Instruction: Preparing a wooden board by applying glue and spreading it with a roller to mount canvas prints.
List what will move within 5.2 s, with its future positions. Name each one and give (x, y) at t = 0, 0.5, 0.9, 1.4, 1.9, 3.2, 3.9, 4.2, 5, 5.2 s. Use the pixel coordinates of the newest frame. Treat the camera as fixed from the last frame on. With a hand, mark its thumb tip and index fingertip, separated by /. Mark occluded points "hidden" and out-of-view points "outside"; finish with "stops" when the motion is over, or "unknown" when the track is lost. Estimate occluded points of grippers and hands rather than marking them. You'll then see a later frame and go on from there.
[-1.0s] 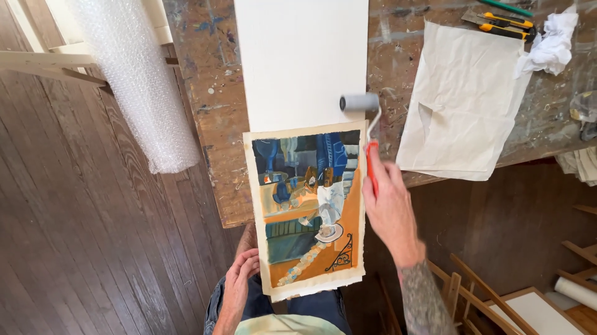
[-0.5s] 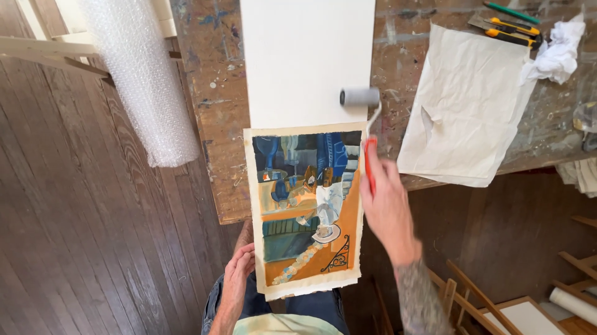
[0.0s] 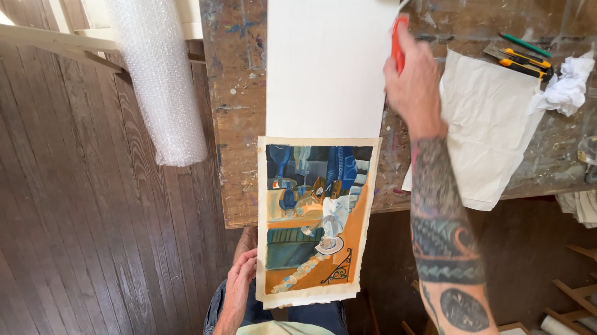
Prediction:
small paint roller with orange handle: (401, 19) (367, 164) (368, 139) outside (340, 151) (317, 19) (279, 151) (286, 43) (290, 42) outside
right hand: (391, 57)/(403, 22) (358, 201)/(369, 168) (360, 172)/(369, 141) (387, 19)/outside (331, 191)/(342, 157) (312, 60)/(319, 25) (270, 186)/(278, 150) (280, 83)/(288, 47) (285, 80)/(293, 43) (287, 24)/outside

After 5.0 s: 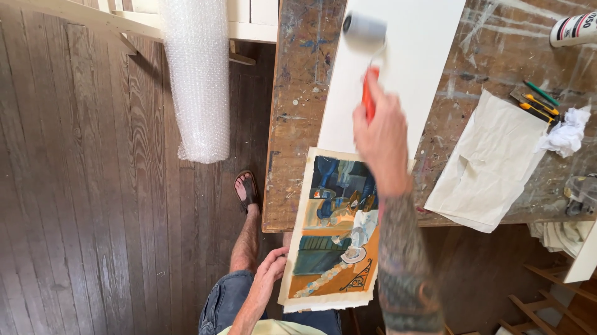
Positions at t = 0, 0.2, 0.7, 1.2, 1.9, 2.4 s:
small paint roller with orange handle: (372, 68) (384, 18) (347, 178) (387, 43) (355, 120) (386, 156)
right hand: (362, 102)/(372, 69) (375, 52)/(387, 19) (336, 213)/(346, 183) (378, 78)/(386, 45) (340, 153)/(352, 122) (377, 190)/(385, 160)

